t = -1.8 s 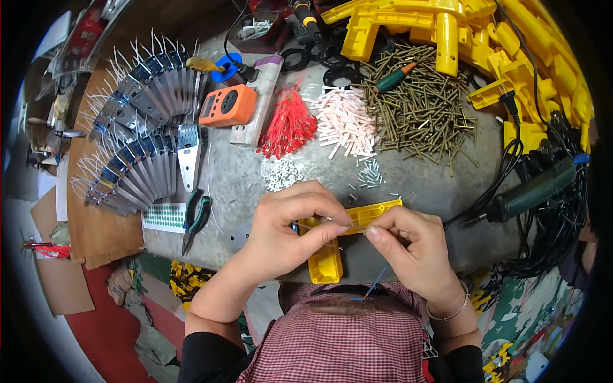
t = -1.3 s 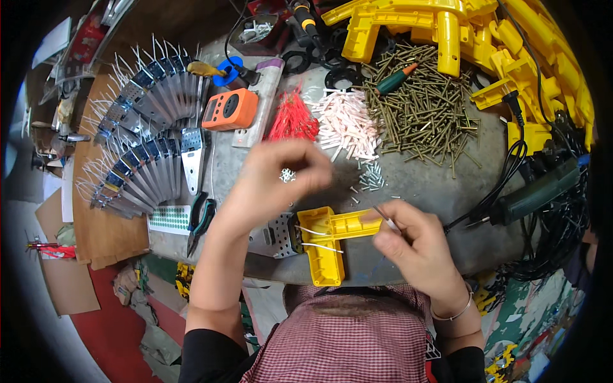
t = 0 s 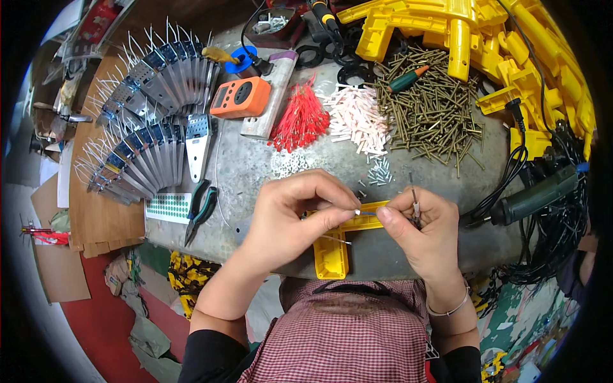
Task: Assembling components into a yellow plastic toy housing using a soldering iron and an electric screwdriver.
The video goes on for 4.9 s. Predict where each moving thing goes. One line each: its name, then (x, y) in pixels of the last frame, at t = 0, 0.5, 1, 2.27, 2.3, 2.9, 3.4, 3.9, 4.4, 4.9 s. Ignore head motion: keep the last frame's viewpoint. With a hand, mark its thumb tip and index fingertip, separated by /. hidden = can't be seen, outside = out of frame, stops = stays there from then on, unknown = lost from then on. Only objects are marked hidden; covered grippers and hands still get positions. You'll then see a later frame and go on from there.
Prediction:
small red LED with leads: hidden hidden hidden hidden hidden (318, 229) (338, 238) (342, 239) (336, 232) hidden
black power cord with blue and brown wires: (476, 212) (476, 210) (468, 213) (466, 214) (467, 214) (449, 208) (433, 220) (436, 220) (433, 220) (429, 218)
left hand: (353, 220)/(346, 213) (362, 222)/(356, 211) (346, 261)/(357, 249) (263, 154)/(260, 155) (260, 156)/(257, 157) (326, 240)/(319, 227) (323, 247)/(328, 235) (328, 251)/(333, 236) (325, 242)/(326, 231) (326, 243)/(326, 230)
right hand: (378, 212)/(383, 217) (380, 219)/(382, 221) (373, 252)/(374, 243) (394, 225)/(380, 235) (390, 219)/(373, 227) (361, 224)/(365, 219) (356, 254)/(350, 244) (354, 240)/(351, 235) (349, 234)/(344, 227) (345, 240)/(348, 234)

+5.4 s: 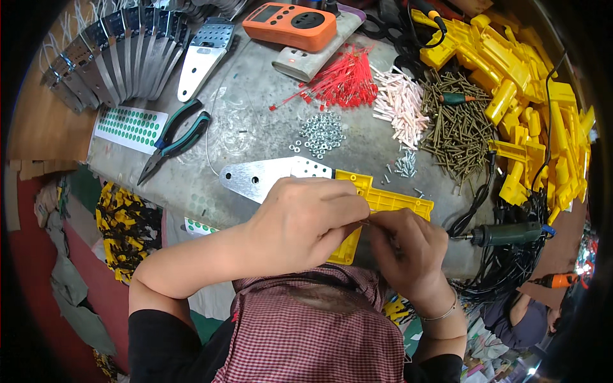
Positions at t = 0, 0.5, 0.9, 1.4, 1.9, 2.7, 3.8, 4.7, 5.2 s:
yellow T-shaped plastic housing half: (367, 199) (367, 199) (367, 199) (367, 199) (367, 199) (367, 199) (367, 199) (361, 220) (355, 226)
short white insulating sleeve: hidden hidden hidden (390, 256) hidden hidden hidden (396, 238) (393, 245)
black power cord with blue and brown wires: (461, 223) (461, 223) (464, 225) (473, 219) (468, 222) (471, 228) (465, 224) (468, 217) (461, 223)
left hand: (344, 232)/(356, 217) (344, 229)/(356, 220) (345, 233)/(356, 224) (343, 211)/(354, 189) (344, 198)/(356, 188) (346, 205)/(356, 196) (352, 208)/(361, 200) (352, 213)/(359, 208) (354, 220)/(364, 209)
right hand: (370, 227)/(376, 214) (370, 226)/(376, 217) (365, 236)/(374, 227) (377, 222)/(386, 194) (382, 206)/(381, 199) (369, 203)/(382, 204) (372, 206)/(375, 203) (367, 218)/(370, 212) (375, 222)/(373, 220)

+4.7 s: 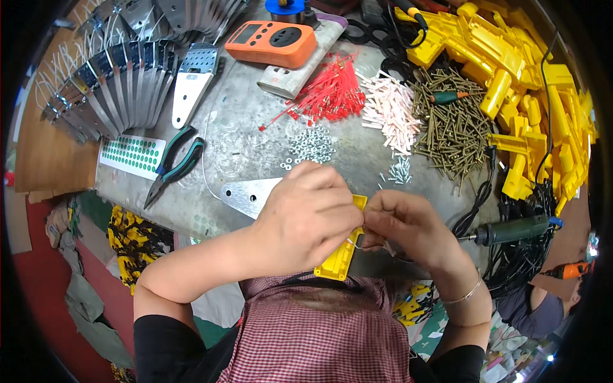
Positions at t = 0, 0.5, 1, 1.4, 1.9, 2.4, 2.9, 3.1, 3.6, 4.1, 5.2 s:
tapered metal heating plate with white leads: (261, 196) (263, 200) (272, 203) (244, 199) stops
black and orange soldering iron: (412, 11) (412, 11) (412, 11) (413, 14) (505, 201) (472, 212) (469, 211) (470, 212) (471, 222) (472, 219) (488, 102)
short white insulating sleeve: (390, 249) (386, 256) (382, 263) (378, 270) stops
thin silver solder wire: (204, 161) (209, 159) (213, 158) (232, 158) (243, 155) (265, 160) (269, 156) (268, 157) (274, 161) (272, 161) hidden
left hand: (346, 227)/(351, 222) (349, 233)/(357, 222) (213, 236)/(207, 218) (239, 208)/(237, 195) (302, 241)/(322, 235) (327, 227)/(349, 222) (329, 229)/(348, 225) (328, 231)/(350, 226) (332, 239)/(348, 225) (334, 239)/(351, 227) (331, 244)/(343, 237)
right hand: (361, 231)/(365, 224) (370, 233)/(368, 231) (400, 213)/(396, 215) (404, 33)/(407, 0) (566, 166)/(543, 142) (525, 175)/(504, 165) (520, 179)/(502, 166) (520, 180)/(502, 167) (523, 191)/(501, 180) (522, 194)/(501, 183) (525, 108)/(513, 93)

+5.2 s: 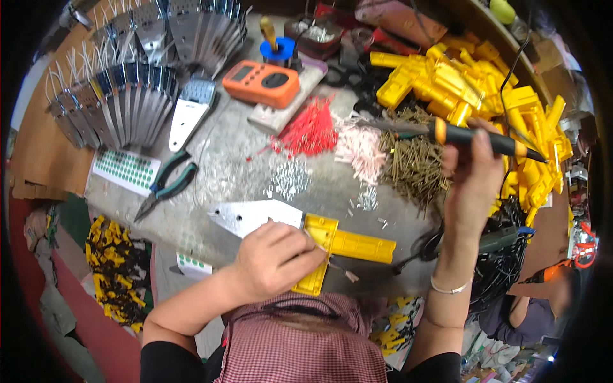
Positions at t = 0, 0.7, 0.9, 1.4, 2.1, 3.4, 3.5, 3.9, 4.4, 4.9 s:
tapered metal heating plate with white leads: (259, 216) (259, 216) (259, 216) (259, 216) (233, 214) (243, 227) (241, 229) (236, 233) (254, 230) (254, 230)
black and orange soldering iron: (443, 132) (383, 71) stops
green screwdriver with orange cap: (412, 134) (412, 134) (412, 134) (412, 134) (412, 134) hidden hidden (387, 231) (367, 246) (392, 172)
short white insulating sleeve: (351, 276) (353, 261) (354, 257) (355, 248) (329, 248) (321, 276) (321, 276) (321, 276) (321, 276) hidden
short white insulating sleeve: (350, 278) hidden hidden hidden (353, 236) (326, 263) (326, 263) (326, 263) hidden hidden
left hand: (309, 261)/(320, 253) (308, 251)/(322, 239) (311, 251)/(326, 241) (312, 255)/(315, 244) (318, 235)/(324, 215) (302, 249)/(312, 249) (307, 252)/(312, 247) (305, 254)/(308, 251) (325, 252)/(330, 222) (405, 276)/(411, 186)
right hand: (477, 132)/(468, 122) (361, 264)/(364, 243) (332, 269)/(338, 259) (331, 259)/(339, 259) (356, 241)/(360, 244) (416, 129)/(402, 112) (423, 127)/(412, 108) (472, 229)/(410, 267) (354, 256)/(349, 271) (395, 195)/(398, 174)

